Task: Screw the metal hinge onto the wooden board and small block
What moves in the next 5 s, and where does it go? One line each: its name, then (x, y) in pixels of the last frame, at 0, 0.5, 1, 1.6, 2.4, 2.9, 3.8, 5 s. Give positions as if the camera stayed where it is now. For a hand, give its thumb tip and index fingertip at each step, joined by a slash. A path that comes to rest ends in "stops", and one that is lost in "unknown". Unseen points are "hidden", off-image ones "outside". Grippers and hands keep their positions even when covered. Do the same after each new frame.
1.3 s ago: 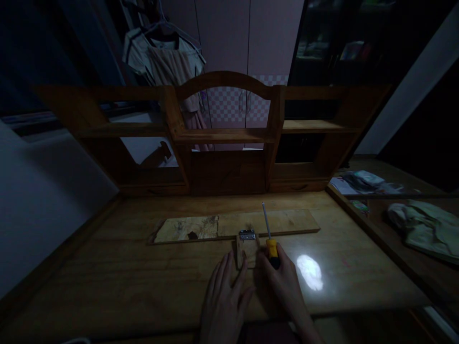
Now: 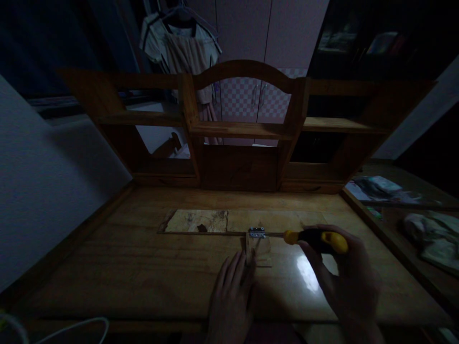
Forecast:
yellow and black screwdriver: (305, 237) (300, 236) (288, 232) (291, 229) (289, 230) (288, 232) (292, 231) (319, 238)
right hand: (305, 247)/(324, 229) (297, 240)/(317, 222) (294, 238)/(295, 215) (300, 234)/(300, 203) (297, 236)/(294, 207) (298, 242)/(289, 212) (300, 235)/(297, 209) (333, 237)/(339, 220)

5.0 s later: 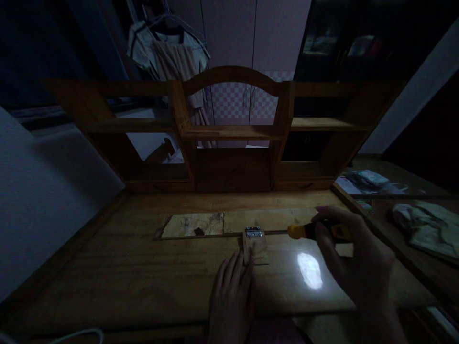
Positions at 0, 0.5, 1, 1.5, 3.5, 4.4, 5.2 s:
yellow and black screwdriver: (308, 231) (330, 247) (342, 257) (330, 266) (294, 248) (293, 245) (347, 263)
long wooden board: (241, 222) (241, 222) (241, 222) (244, 221) (243, 222) (240, 222) (258, 214)
small wooden block: (256, 249) (256, 250) (256, 253) (250, 234) (250, 235) (255, 247) (277, 242)
metal hinge: (253, 232) (253, 232) (257, 234) hidden hidden (252, 231) (274, 224)
left hand: (248, 283)/(255, 258) (235, 268)/(241, 244) (242, 245)/(257, 242) (250, 237)/(254, 230) (251, 220)/(246, 212) (235, 237)/(235, 209) (260, 230)/(254, 199)

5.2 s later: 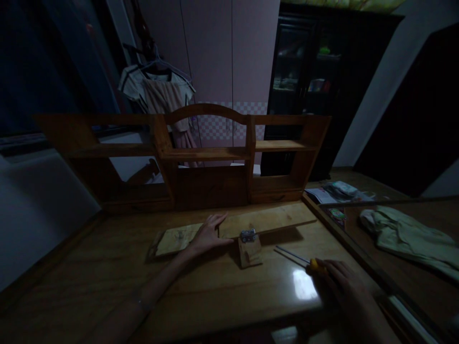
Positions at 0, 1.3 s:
yellow and black screwdriver: (313, 267) (319, 259)
long wooden board: (234, 227) (301, 216)
small wooden block: (250, 252) (321, 236)
metal hinge: (247, 235) (315, 222)
left hand: (232, 241)/(228, 213) (302, 229)/(292, 203)
right hand: (325, 277)/(319, 264) (331, 267)/(321, 256)

